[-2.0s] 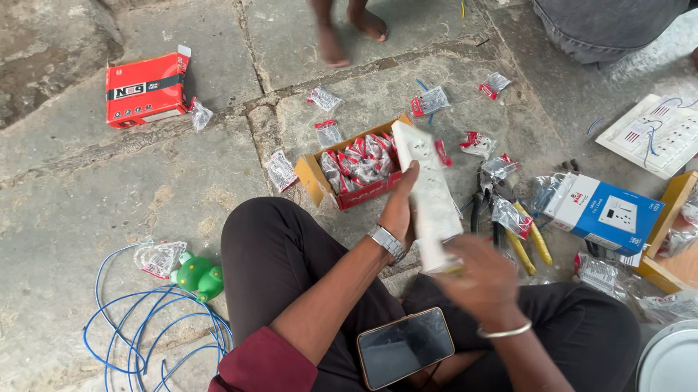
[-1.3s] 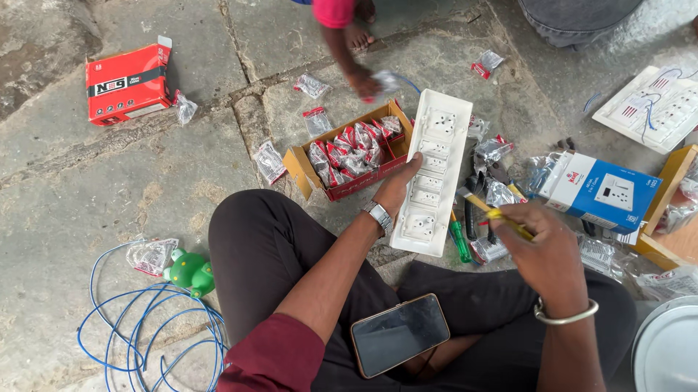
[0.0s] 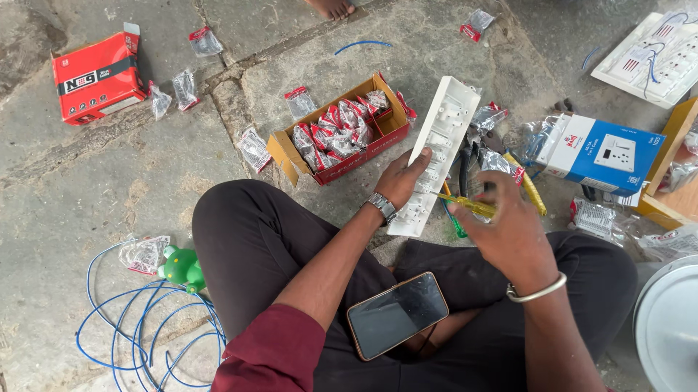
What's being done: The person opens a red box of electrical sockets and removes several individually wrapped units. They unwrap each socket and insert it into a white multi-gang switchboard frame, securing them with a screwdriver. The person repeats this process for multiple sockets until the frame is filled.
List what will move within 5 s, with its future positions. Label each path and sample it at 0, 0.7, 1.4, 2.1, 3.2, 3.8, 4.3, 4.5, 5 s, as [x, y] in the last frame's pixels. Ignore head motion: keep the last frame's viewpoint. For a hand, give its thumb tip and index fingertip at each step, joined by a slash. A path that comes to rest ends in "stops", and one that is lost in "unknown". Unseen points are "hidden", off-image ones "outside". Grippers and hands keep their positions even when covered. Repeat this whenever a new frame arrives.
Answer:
white multi-gang switchboard frame: [435, 156] [439, 159] [440, 159] [439, 162] [437, 169] [438, 169] [444, 178] [435, 178] [436, 185]
yellow tester screwdriver: [469, 204] [485, 200] [483, 198] [469, 202] [465, 202] [467, 200] [476, 204] [471, 211] [483, 195]
left hand: [428, 150]/[425, 151] [427, 151]/[427, 154] [430, 151]/[428, 154] [435, 157]/[430, 159] [433, 159]/[427, 163] [433, 160]/[429, 166] [435, 169]/[430, 168] [428, 168]/[420, 169] [428, 171]/[426, 171]
right hand: [461, 205]/[482, 194] [483, 195]/[487, 189] [472, 199]/[477, 188] [465, 202]/[472, 202] [460, 209]/[462, 196] [458, 201]/[463, 190] [464, 207]/[468, 196] [461, 211]/[462, 199] [475, 197]/[482, 188]

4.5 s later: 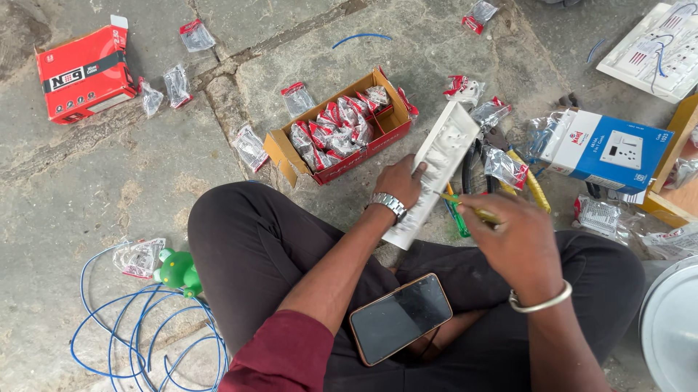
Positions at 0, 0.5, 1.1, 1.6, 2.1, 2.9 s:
white multi-gang switchboard frame: [434, 174] [436, 181] [436, 181] [435, 186] [435, 188] [423, 189]
yellow tester screwdriver: [476, 210] [487, 194] [471, 194] [474, 198] [477, 199] [518, 197]
left hand: [427, 164]/[419, 166] [428, 168]/[425, 167] [431, 171]/[426, 167] [429, 174]/[422, 170] [428, 175]/[421, 172] [414, 175]/[410, 169]
right hand: [465, 210]/[466, 198] [479, 196]/[486, 186] [475, 194]/[486, 205] [467, 201]/[489, 179] [467, 200]/[486, 185] [512, 204]/[522, 201]

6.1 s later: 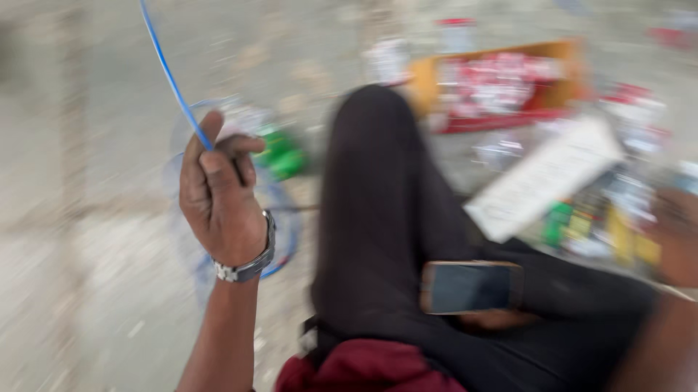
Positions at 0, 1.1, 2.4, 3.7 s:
long coiled blue wire: [231, 212] [295, 182] [300, 184] [302, 175]
left hand: [213, 161]/[216, 127] [575, 203]/[568, 205] [582, 201]/[577, 204] [604, 194]/[594, 196]
right hand: [643, 199]/[648, 200] [610, 183]/[597, 185] [611, 179]/[609, 184] outside

